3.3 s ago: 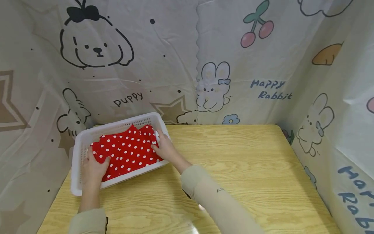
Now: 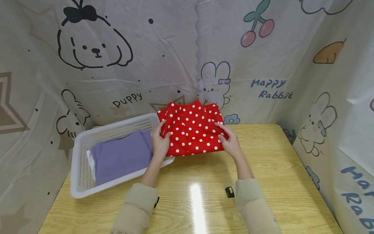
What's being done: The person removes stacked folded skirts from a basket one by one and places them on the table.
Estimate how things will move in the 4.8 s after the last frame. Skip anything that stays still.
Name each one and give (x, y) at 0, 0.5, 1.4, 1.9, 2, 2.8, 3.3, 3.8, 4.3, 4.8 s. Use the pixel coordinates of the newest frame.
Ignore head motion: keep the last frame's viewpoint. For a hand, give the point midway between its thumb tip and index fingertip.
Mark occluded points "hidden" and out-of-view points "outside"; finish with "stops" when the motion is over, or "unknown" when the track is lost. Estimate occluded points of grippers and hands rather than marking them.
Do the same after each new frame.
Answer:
red polka-dot skirt: (192, 129) (211, 133) (215, 147) stops
left hand: (168, 126) (188, 129) (195, 141) (194, 143) (194, 143) (196, 142) (169, 137) (129, 140) (106, 143) (98, 149)
right hand: (215, 129) (232, 133) (237, 148) (237, 149) (237, 149) (231, 144) (209, 138) (178, 134) (156, 133) (148, 139)

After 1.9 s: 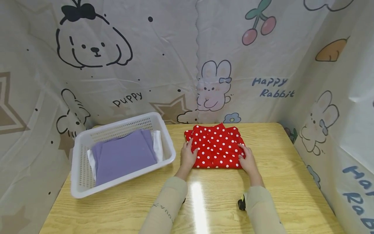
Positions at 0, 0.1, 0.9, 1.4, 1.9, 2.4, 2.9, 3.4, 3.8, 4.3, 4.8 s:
left hand: (194, 142) (194, 143) (196, 141) (169, 137) (130, 140) (106, 143) (99, 148) (102, 154) (107, 155) stops
right hand: (238, 149) (238, 149) (232, 143) (210, 138) (179, 134) (157, 132) (148, 138) (148, 145) (146, 147) stops

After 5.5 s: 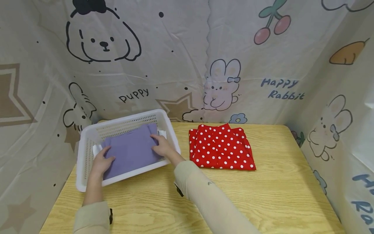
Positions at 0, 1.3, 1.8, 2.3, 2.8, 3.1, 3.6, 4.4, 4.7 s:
purple skirt: (131, 151) (147, 146) (162, 158) (170, 171) (176, 182) (178, 190) (179, 197) stops
left hand: (114, 151) (127, 142) (141, 154) (148, 167) (153, 179) (157, 184) (160, 191) stops
right hand: (153, 140) (173, 136) (187, 151) (196, 167) (201, 180) (203, 185) (203, 194) (200, 197) (200, 197)

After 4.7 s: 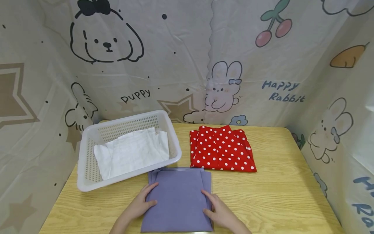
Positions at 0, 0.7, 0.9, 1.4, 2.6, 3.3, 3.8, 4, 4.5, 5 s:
left hand: (158, 190) (146, 165) (134, 156) (115, 150) (116, 152) (119, 152) (121, 149) stops
right hand: (201, 198) (196, 162) (187, 152) (164, 139) (157, 143) stops

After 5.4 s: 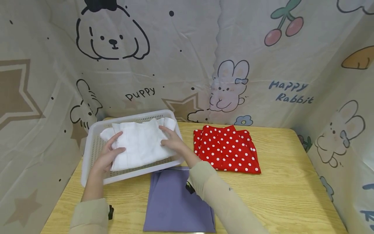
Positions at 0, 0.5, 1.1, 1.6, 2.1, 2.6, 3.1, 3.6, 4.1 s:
white skirt: (141, 144) (155, 137) (194, 144) (223, 160) (247, 183) (256, 200) (261, 206) stops
left hand: (126, 139) (138, 134) (175, 140) (203, 155) (226, 177) (235, 192) (240, 198) (239, 197) (231, 195)
right hand: (161, 134) (178, 129) (215, 140) (244, 159) (266, 183) (275, 198) (281, 205) (281, 206) (285, 199)

